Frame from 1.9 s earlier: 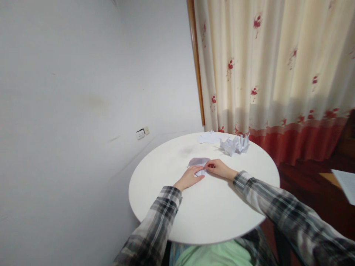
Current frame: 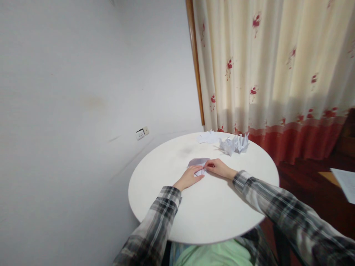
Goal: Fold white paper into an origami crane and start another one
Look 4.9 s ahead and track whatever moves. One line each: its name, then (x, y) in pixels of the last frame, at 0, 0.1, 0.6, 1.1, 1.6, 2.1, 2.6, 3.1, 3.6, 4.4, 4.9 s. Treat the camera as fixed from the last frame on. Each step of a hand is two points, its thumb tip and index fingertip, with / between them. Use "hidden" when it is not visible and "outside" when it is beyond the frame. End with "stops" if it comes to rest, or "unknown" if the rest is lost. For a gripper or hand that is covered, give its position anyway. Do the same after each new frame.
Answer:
left hand: (204, 176)/(205, 168) (204, 176)/(205, 168) (204, 176)/(205, 168) (204, 176)/(205, 168) (201, 172)/(205, 169) (203, 174)/(207, 172) (203, 175)/(206, 174) (205, 176)/(208, 178) (204, 175)/(206, 175) (205, 177)/(205, 171) (206, 177)/(206, 170)

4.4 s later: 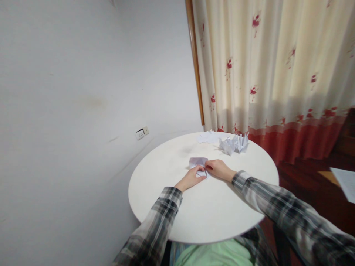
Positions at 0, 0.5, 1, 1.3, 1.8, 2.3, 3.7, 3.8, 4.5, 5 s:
right hand: (207, 168)/(207, 169) (207, 169)/(207, 170) (206, 170)/(207, 170) (205, 171)/(206, 171) (205, 170)/(206, 171) (206, 170)/(206, 171) (207, 169)/(205, 170) (207, 169)/(203, 168) (211, 163)/(208, 162) (211, 162)/(209, 155)

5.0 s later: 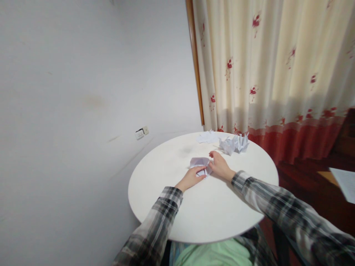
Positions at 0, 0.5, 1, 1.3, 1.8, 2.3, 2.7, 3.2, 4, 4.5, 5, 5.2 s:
left hand: (206, 176)/(208, 168) (205, 175)/(205, 171) (204, 171)/(204, 169) (204, 171)/(202, 174) (202, 171)/(201, 174) (203, 171)/(202, 172) (201, 171)/(200, 173) (203, 167)/(202, 171) (201, 168)/(202, 170) (203, 169)/(199, 173) stops
right hand: (211, 162)/(209, 156) (206, 169)/(207, 157) (203, 173)/(202, 164) (202, 174)/(202, 168) (202, 175)/(202, 168) (203, 175)/(202, 168) stops

